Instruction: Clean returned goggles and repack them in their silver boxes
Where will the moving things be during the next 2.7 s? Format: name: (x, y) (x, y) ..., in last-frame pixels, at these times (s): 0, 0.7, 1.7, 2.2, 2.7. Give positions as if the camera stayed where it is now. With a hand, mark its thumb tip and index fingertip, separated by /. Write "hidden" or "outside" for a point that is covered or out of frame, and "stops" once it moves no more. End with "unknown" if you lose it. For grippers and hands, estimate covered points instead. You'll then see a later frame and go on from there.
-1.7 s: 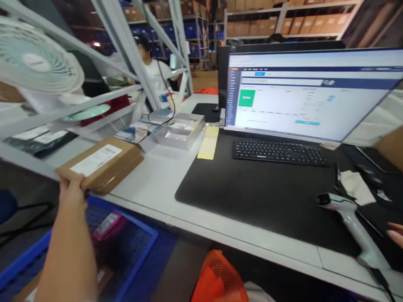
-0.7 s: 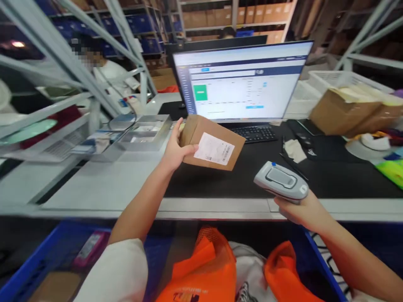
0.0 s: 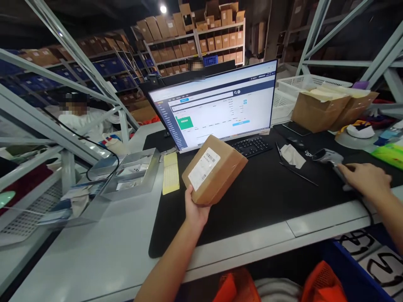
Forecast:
brown cardboard shipping box: (214, 170) (232, 172) (223, 176) (217, 178) (151, 155)
gray barcode scanner: (324, 186) (332, 169) (332, 169) hidden hidden
left hand: (192, 183)/(198, 179) (212, 201)/(205, 179) (204, 194)/(208, 180) (192, 188)/(200, 182) (107, 171)/(124, 163)

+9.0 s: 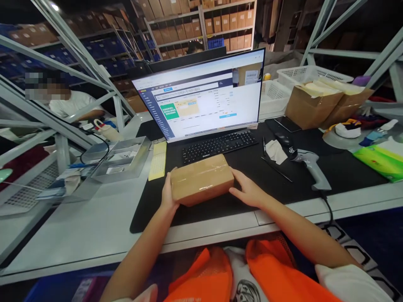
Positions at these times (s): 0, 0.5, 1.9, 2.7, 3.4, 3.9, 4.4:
brown cardboard shipping box: (201, 180) (206, 182) (192, 180) (156, 203) (196, 182) (195, 177) (195, 178)
black utility knife: (277, 169) (269, 163) (235, 161) (171, 179) (240, 193) (229, 184) (240, 159)
left hand: (171, 173)/(177, 168) (216, 186)/(216, 155) (216, 194)/(214, 173) (113, 214)/(122, 204) (195, 187)/(191, 176) (219, 190)/(214, 175) (209, 196)/(207, 182)
right hand: (229, 189)/(227, 168) (275, 168)/(279, 167) (242, 165)/(241, 158) (180, 179)/(186, 187) (248, 197)/(245, 193) (237, 187)/(237, 182) (247, 165)/(246, 168)

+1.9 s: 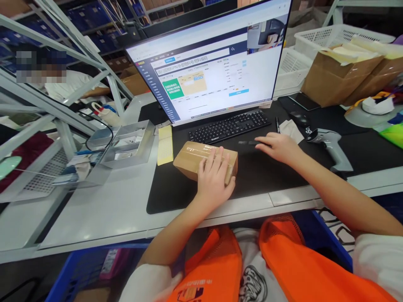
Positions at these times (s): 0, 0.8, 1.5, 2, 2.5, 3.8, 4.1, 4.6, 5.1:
brown cardboard shipping box: (205, 163) (166, 188) (211, 168) (209, 158) (208, 158) (203, 157) (211, 163) (222, 163) (226, 163)
black utility knife: (250, 143) (185, 163) (258, 176) (246, 166) (256, 139) (250, 148) (280, 147) (288, 160) (288, 160)
left hand: (231, 177)/(228, 155) (128, 198)/(135, 188) (211, 170)/(204, 159) (234, 173)/(229, 158) (225, 179)/(221, 165) (216, 176)/(220, 170) (218, 162)/(219, 155) (224, 148)/(234, 138) (217, 128)/(219, 130)
right hand: (257, 147)/(254, 140) (194, 162)/(200, 170) (266, 179)/(261, 175) (253, 169)/(252, 164) (264, 146)/(261, 150) (263, 153)/(262, 146) (292, 152)/(289, 146) (240, 155)/(248, 134) (256, 173)/(252, 168)

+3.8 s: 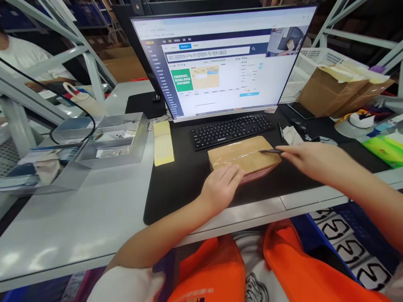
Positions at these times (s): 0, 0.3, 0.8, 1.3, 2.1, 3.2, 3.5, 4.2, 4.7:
brown cardboard shipping box: (244, 159) (257, 166) (255, 166) (257, 166) (267, 163) (279, 171) (256, 162) (221, 139) (265, 139)
black utility knife: (271, 151) (289, 152) (307, 163) stops
light blue foam sheet: hidden hidden hidden (245, 156) (245, 156) (324, 82) (312, 116) (278, 127) (281, 163)
left hand: (239, 180)/(244, 173) (243, 164)/(241, 157) (246, 150)/(252, 139) (234, 128)/(233, 130) (205, 178)/(207, 181) (303, 136)/(299, 74) (268, 192)/(259, 168) (205, 162)/(195, 152) (232, 157)/(219, 145)
right hand: (284, 157)/(279, 150) (300, 157)/(295, 151) (261, 158)/(265, 137) (276, 177)/(272, 172) (290, 146)/(288, 149) (328, 99)/(327, 80) (319, 120)/(324, 116) (294, 132)/(292, 130) (286, 176)/(281, 120)

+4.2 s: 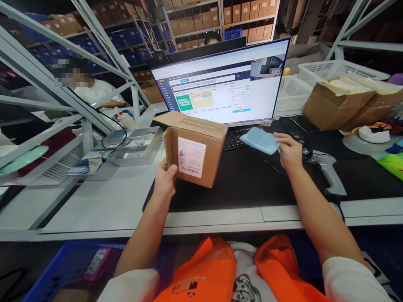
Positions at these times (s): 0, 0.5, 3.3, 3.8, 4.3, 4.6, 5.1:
brown cardboard shipping box: (193, 148) (214, 148) (155, 181) (135, 183) (111, 184) (96, 185) (96, 185)
light blue foam sheet: (260, 140) (240, 171) (236, 130) hidden hidden hidden hidden
silver box sleeve with goggles picture: (218, 169) (218, 169) (218, 169) (218, 169) (215, 183) (212, 166) (219, 167)
left hand: (176, 165)/(177, 158) (189, 161)/(192, 153) (154, 206)/(98, 214) unknown
right hand: (277, 145)/(274, 143) (238, 182)/(246, 134) (246, 139)/(248, 125) (192, 158)/(175, 152) (230, 202)/(222, 169) (231, 186)/(235, 152) (244, 165)/(251, 172)

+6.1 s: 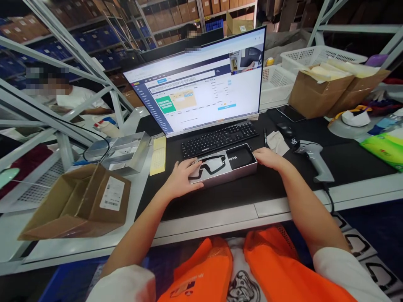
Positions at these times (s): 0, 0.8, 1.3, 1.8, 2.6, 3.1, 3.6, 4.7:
silver box sleeve with goggles picture: (207, 168) (173, 174) (119, 186) (122, 190) (126, 189) stops
silver inner box tray: (242, 164) (230, 172) (229, 169) (227, 172) (229, 167) hidden hidden (220, 154)
black goggles case: (240, 157) (228, 166) (229, 162) (225, 164) (228, 162) (211, 163) (217, 154) (218, 191)
left hand: (201, 183)/(201, 163) (155, 197)/(139, 158) (110, 188)/(86, 164) (106, 188)/(111, 185) (198, 184)/(192, 178) (238, 181)/(241, 169) (214, 164)/(213, 142) (234, 186)/(234, 173)
right hand: (254, 156)/(260, 161) (232, 183)/(228, 158) (235, 172)/(236, 155) (234, 173)/(233, 159) (240, 174)/(242, 145) unknown

